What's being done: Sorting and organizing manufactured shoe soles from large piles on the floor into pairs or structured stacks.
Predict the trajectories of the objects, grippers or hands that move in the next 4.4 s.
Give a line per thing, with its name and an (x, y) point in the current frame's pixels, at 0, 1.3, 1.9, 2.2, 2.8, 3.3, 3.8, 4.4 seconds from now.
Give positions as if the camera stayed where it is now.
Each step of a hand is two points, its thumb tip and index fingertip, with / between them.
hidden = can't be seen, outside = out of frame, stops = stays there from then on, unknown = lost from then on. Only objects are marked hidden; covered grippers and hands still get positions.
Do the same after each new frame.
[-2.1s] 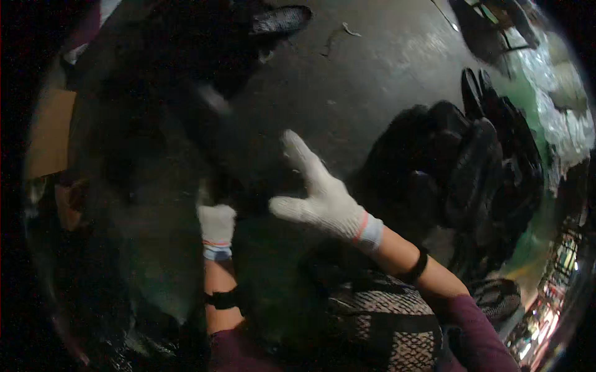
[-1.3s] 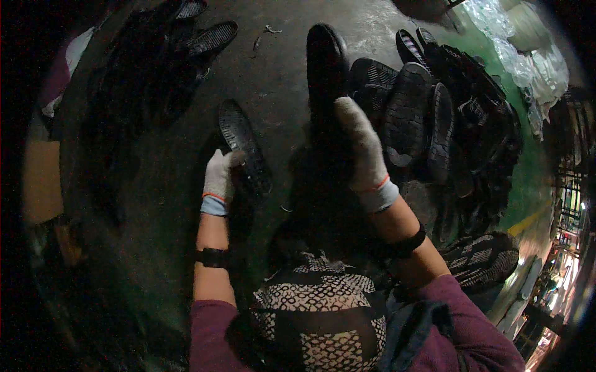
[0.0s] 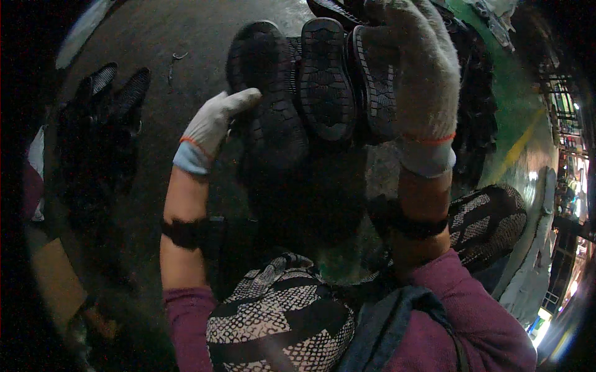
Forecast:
black rubber shoe sole: (267, 93) hidden (349, 106) stops
black rubber shoe sole: hidden (139, 284) (139, 298) (163, 150) (225, 116) (196, 89) (198, 107) (405, 73)
black rubber shoe sole: hidden hidden hidden hidden (113, 175) (175, 153) (174, 125) (402, 79)
left hand: (250, 92)/(258, 99) (158, 298)/(160, 299) (154, 312)/(152, 306) (126, 231)/(120, 219) (117, 209)/(124, 201) (223, 219)/(216, 200) (243, 191)/(243, 167) (233, 119)/(229, 89)
right hand: (403, 4)/outside (178, 198)/(161, 126) (119, 284)/(112, 250) (139, 199)/(140, 155) (209, 108)/(189, 107) (168, 193)/(171, 106) (187, 173)/(207, 110) (422, 80)/(421, 55)

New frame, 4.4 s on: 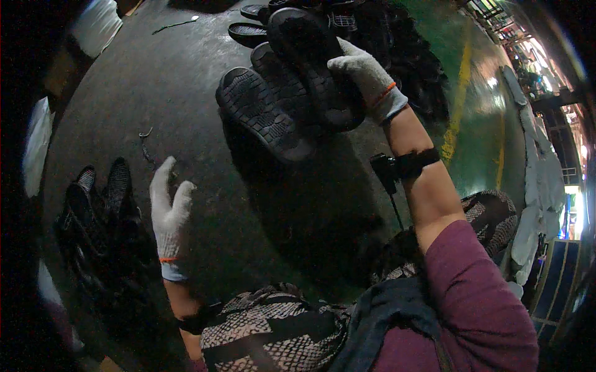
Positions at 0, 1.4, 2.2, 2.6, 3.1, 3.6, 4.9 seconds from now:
black rubber shoe sole: (315, 67) (323, 77) stops
black rubber shoe sole: hidden (170, 168) (145, 160) (152, 144) (191, 56) (376, 28) hidden
black rubber shoe sole: hidden (92, 257) (115, 229) (140, 159) (185, 62) (371, 32) hidden
left hand: (184, 185)/(171, 161) (103, 264)/(94, 263) (118, 240)/(121, 233) (149, 191)/(149, 182) (176, 85)/(174, 59) (229, 33)/(219, 16) (80, 266)/(76, 274)
right hand: (327, 66)/(319, 43) (177, 182)/(170, 168) (147, 158)/(141, 149) (158, 174)/(165, 131) (216, 19)/outside (393, 28)/(380, 17) (247, 29)/(211, 18)

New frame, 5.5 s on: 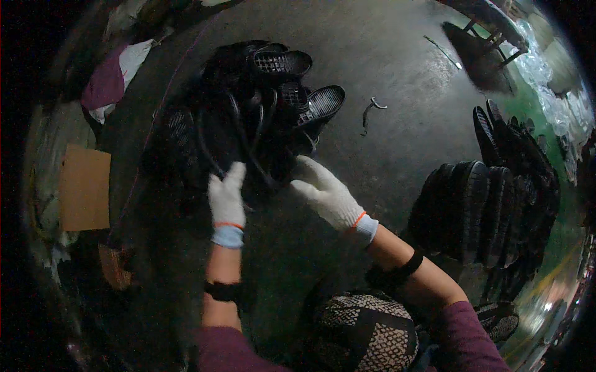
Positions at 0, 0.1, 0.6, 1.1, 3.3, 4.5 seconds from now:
black rubber shoe sole: (222, 141) (302, 162) (349, 202) (394, 200) (499, 187) hidden
black rubber shoe sole: hidden hidden (226, 139) (358, 181) hidden hidden
left hand: (238, 165)/(233, 161) (281, 188)/(275, 179) (234, 157)/(223, 148) (348, 197)/(335, 181) (467, 161)/(456, 145) (372, 106)/(364, 94)
right hand: (294, 190)/(301, 160) (306, 188)/(311, 169) (366, 193)/(381, 181) (406, 201)/(394, 198) (502, 195)/(505, 191) (391, 112)/(392, 104)

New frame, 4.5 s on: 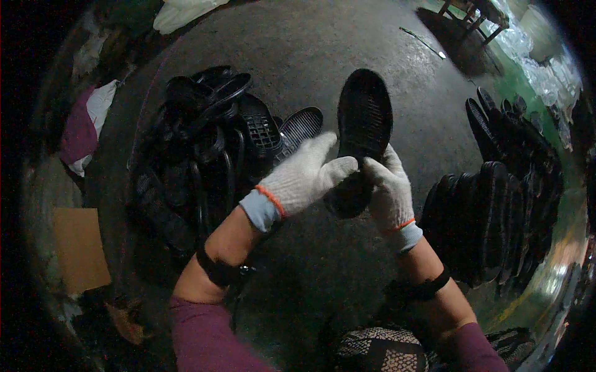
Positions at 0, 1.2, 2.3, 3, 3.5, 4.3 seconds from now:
black rubber shoe sole: (359, 141) (411, 131) (504, 225) (487, 233) (488, 231) (490, 226)
black rubber shoe sole: hidden (340, 138) (498, 228) hidden hidden hidden
black rubber shoe sole: hidden hidden hidden hidden (187, 69) (236, 68)
left hand: (336, 156)/(326, 133) (335, 173)/(341, 160) (361, 181)/(354, 164) (239, 95)/(234, 88) (220, 89)/(214, 77) (236, 95)/(212, 88)
right hand: (366, 162)/(369, 141) (384, 190)/(433, 138) (513, 226)/(504, 197) (500, 220)/(501, 201) (406, 207)/(387, 183) (346, 155)/(344, 140)

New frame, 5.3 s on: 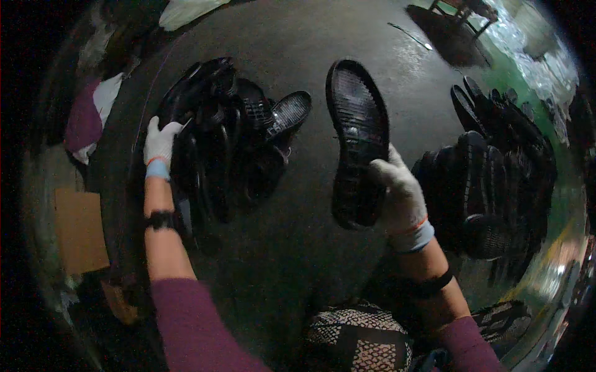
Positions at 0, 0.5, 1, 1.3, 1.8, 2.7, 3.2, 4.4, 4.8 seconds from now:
black rubber shoe sole: (359, 144) (408, 93) (416, 143) (476, 152) (494, 171) (507, 187) (514, 195) stops
black rubber shoe sole: (180, 100) (347, 122) (399, 141) (472, 159) (489, 181) hidden hidden hidden hidden
black rubber shoe sole: hidden hidden hidden hidden hidden (180, 153) (219, 177) (480, 196) (473, 165)
black rubber shoe sole: hidden hidden hidden hidden hidden hidden hidden (316, 164) (393, 140)
left hand: (174, 121)/(156, 115) (337, 144)/(348, 135) (368, 217)/(380, 209) (441, 128)/(447, 127) (484, 154)/(477, 142) (206, 171)/(178, 158) (219, 198)/(234, 166) (317, 181)/(317, 177) (376, 168)/(404, 182)
right hand: (377, 157)/(365, 139) (384, 155)/(425, 108) (408, 161)/(432, 146) (527, 135)/(518, 107) (516, 180)/(518, 162) (413, 148)/(403, 124) (342, 184)/(339, 157) (428, 171)/(414, 134) (399, 182)/(420, 147)

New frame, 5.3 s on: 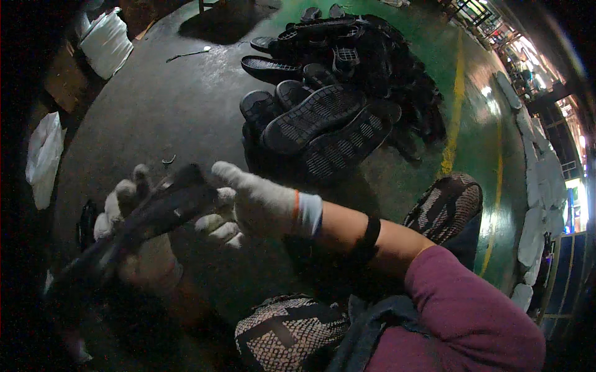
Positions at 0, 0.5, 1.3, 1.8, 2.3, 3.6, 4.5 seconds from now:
black rubber shoe sole: (135, 232) (303, 69) (293, 91) (318, 74) stops
black rubber shoe sole: (138, 242) (300, 77) hidden hidden hidden hidden hidden
black rubber shoe sole: hidden hidden hidden (150, 270) (134, 210) (231, 151) (290, 142)
black rubber shoe sole: hidden hidden hidden hidden hidden (201, 170) (299, 147)
left hand: (115, 215)/(113, 183) (247, 76)/(235, 62) (140, 213)/(130, 216) (174, 280)/(162, 300) (151, 217)/(150, 223) (215, 184)/(222, 186) (274, 143)/(283, 143)
right hand: (215, 167)/(193, 207) (341, 55)/(329, 40) (333, 59)/(312, 40) (227, 159)/(202, 143) (247, 183)/(231, 167) (235, 170)/(229, 144) (309, 94)/(302, 71)

